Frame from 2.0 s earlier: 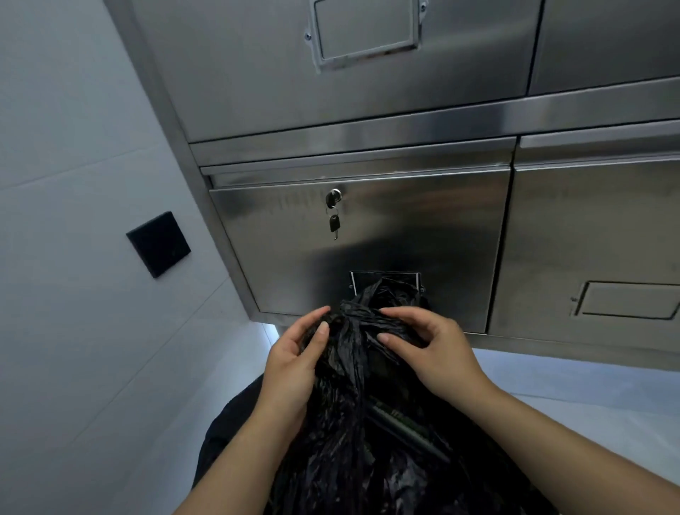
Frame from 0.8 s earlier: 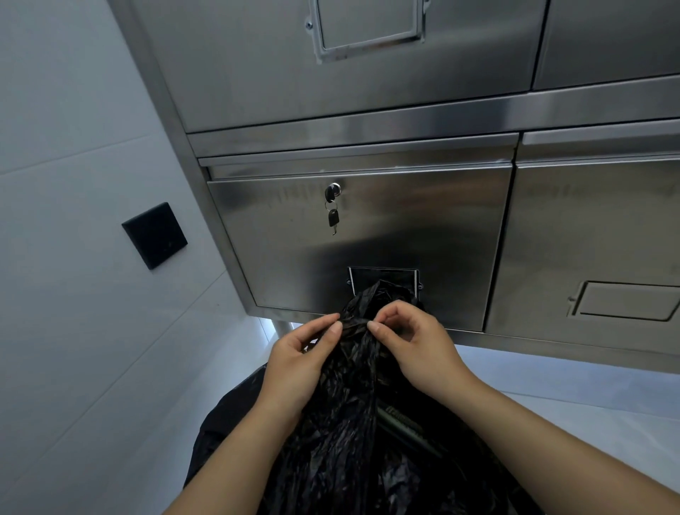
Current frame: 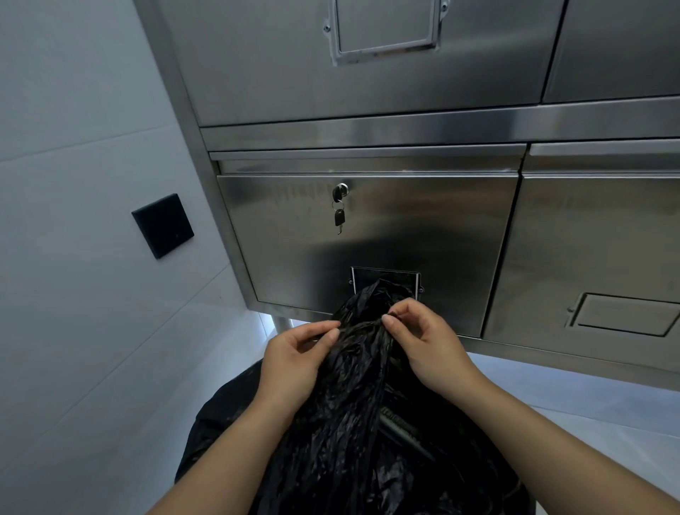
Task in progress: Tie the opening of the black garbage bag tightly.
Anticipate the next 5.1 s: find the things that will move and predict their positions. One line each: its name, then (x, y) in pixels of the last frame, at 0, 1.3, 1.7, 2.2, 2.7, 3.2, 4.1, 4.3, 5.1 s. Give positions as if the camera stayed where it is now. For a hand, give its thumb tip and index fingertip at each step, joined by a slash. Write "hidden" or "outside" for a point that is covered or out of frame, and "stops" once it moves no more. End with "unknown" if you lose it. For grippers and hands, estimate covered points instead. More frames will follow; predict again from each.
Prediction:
black garbage bag: (356, 420) (359, 425) (363, 437) (362, 448) (366, 454) (366, 458) (368, 431) (360, 430) (360, 437)
left hand: (340, 331)/(344, 321) (341, 329)/(346, 330) (340, 341)/(353, 329) (320, 333)/(329, 337) (338, 343)/(334, 334) (333, 346)/(342, 346) (362, 343)/(352, 330) (347, 335)/(343, 329) (374, 358)/(352, 326)
right hand: (382, 317)/(386, 329) (379, 323)/(398, 326) (363, 344)/(361, 328) (364, 358)/(369, 350) (360, 362)/(364, 357) (361, 369)/(365, 362) (378, 328)/(397, 290) (366, 340)/(370, 295) (349, 373)/(353, 328)

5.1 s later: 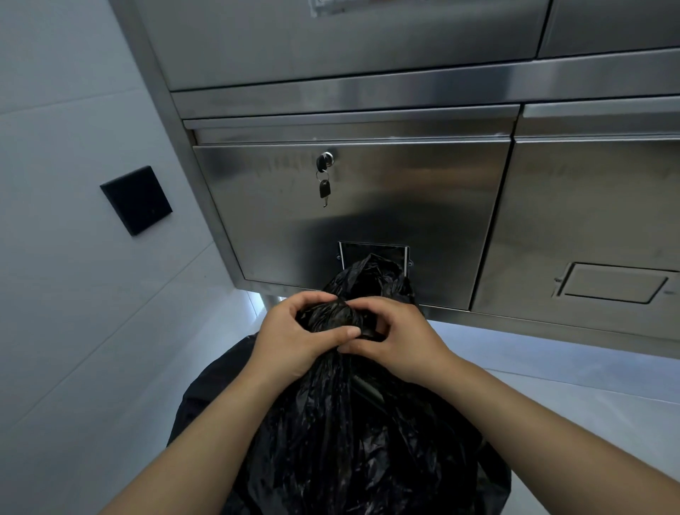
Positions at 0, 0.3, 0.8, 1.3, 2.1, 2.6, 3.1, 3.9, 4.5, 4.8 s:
left hand: (360, 331)/(338, 300) (343, 326)/(335, 306) (328, 322)/(327, 295) (330, 314)/(325, 299) (335, 307)/(338, 277) (338, 310)/(341, 291) (339, 312)/(345, 295) (340, 319)/(346, 291) (355, 331)/(353, 291) (357, 330)/(353, 291)
right hand: (335, 346)/(339, 302) (336, 357)/(337, 306) (339, 328)/(335, 306) (346, 318)/(342, 296) (348, 314)/(346, 282) (352, 311)/(350, 302) (355, 305)/(348, 306) (356, 304)/(352, 295) (358, 300)/(353, 291) (359, 298)/(352, 291)

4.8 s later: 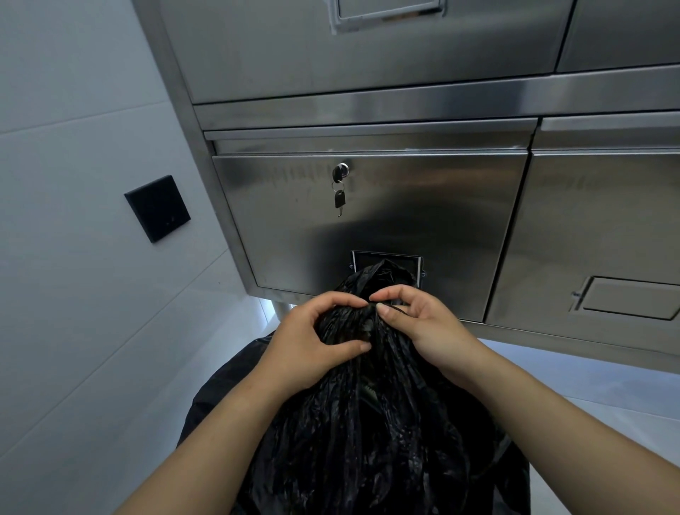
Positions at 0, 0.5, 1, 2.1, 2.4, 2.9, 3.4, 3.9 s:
black garbage bag: (362, 410) (359, 408) (362, 409) (362, 413) (364, 417) (362, 414) (359, 419) (366, 425)
left hand: (372, 341)/(369, 302) (372, 334)/(370, 314) (351, 308)/(351, 312) (361, 337)/(358, 316) (346, 339)/(346, 330) (329, 305)/(339, 299) (353, 315)/(358, 300) (349, 337)/(359, 357)
right hand: (374, 308)/(367, 302) (378, 304)/(369, 299) (369, 333)/(365, 309) (374, 313)/(374, 314) (398, 322)/(402, 333) (395, 301)/(401, 310) (391, 295)/(397, 303) (388, 306)/(385, 312)

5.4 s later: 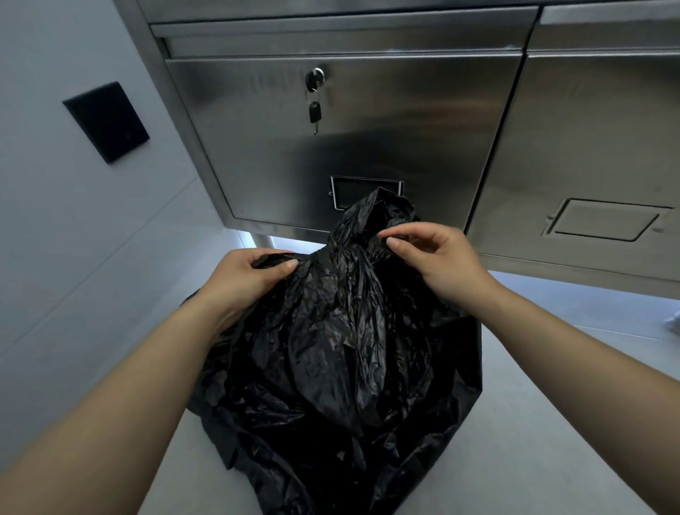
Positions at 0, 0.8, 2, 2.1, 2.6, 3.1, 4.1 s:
black garbage bag: (338, 356) (335, 350) (342, 341) (344, 341) (344, 330) (348, 325) (335, 349)
left hand: (298, 264)/(303, 260) (308, 242)/(318, 240) (310, 246)/(318, 246) (318, 258)/(320, 253) (323, 250)/(331, 252) (323, 232)/(328, 228) (283, 246)/(287, 248)
right hand: (385, 240)/(378, 233) (390, 242)/(397, 245) (402, 267)/(400, 265) (398, 269)/(401, 260) (429, 246)/(432, 247) (407, 224)/(401, 220) (432, 216)/(425, 225)

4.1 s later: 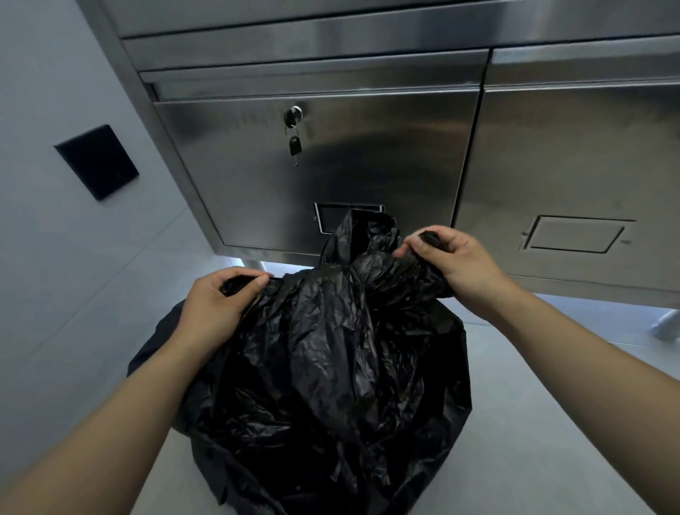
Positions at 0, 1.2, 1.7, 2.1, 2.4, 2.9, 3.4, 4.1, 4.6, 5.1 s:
black garbage bag: (319, 374) (320, 383) (327, 388) (324, 390) (322, 400) (328, 395) (329, 406) (314, 402) (327, 384) (323, 362)
left hand: (267, 274)/(270, 275) (270, 269)/(277, 275) (303, 257)/(312, 277) (301, 278)/(305, 299) (279, 293)/(277, 314) (288, 265)/(293, 288) (323, 294)/(325, 313) (276, 298)/(280, 317) (292, 280)/(291, 275) (322, 264)/(323, 260)
right hand: (406, 240)/(400, 248) (385, 261)/(387, 267) (347, 278)/(349, 284) (368, 284)/(373, 292) (401, 300)/(412, 304) (389, 270)/(399, 277) (358, 298)/(366, 307) (412, 279)/(423, 285) (385, 272)/(378, 262) (330, 282)/(340, 278)

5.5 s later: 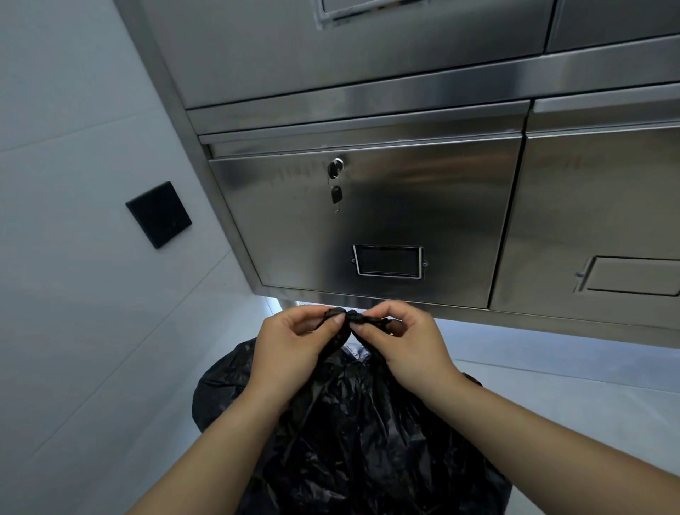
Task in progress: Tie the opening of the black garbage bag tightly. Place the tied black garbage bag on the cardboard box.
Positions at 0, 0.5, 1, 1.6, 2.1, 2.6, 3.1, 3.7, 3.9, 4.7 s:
black garbage bag: (356, 427) (355, 431) (356, 428) (356, 482) (366, 489) (368, 472) (365, 477) (338, 483) (334, 469) hidden
left hand: (344, 315)/(346, 310) (344, 323)/(348, 322) (323, 317)/(333, 314) (330, 425)/(339, 410) (361, 498)/(376, 425) (342, 427)/(352, 392) (344, 441)/(353, 406) (314, 430)/(313, 393) (291, 395)/(294, 364) unknown
right hand: (348, 323)/(357, 323) (337, 340)/(353, 312) (363, 345)/(363, 346) (361, 443)/(358, 398) (388, 445)/(381, 418) (375, 427)/(365, 395) (365, 460)/(354, 397) (317, 432)/(316, 411) (329, 392)/(330, 373) unknown

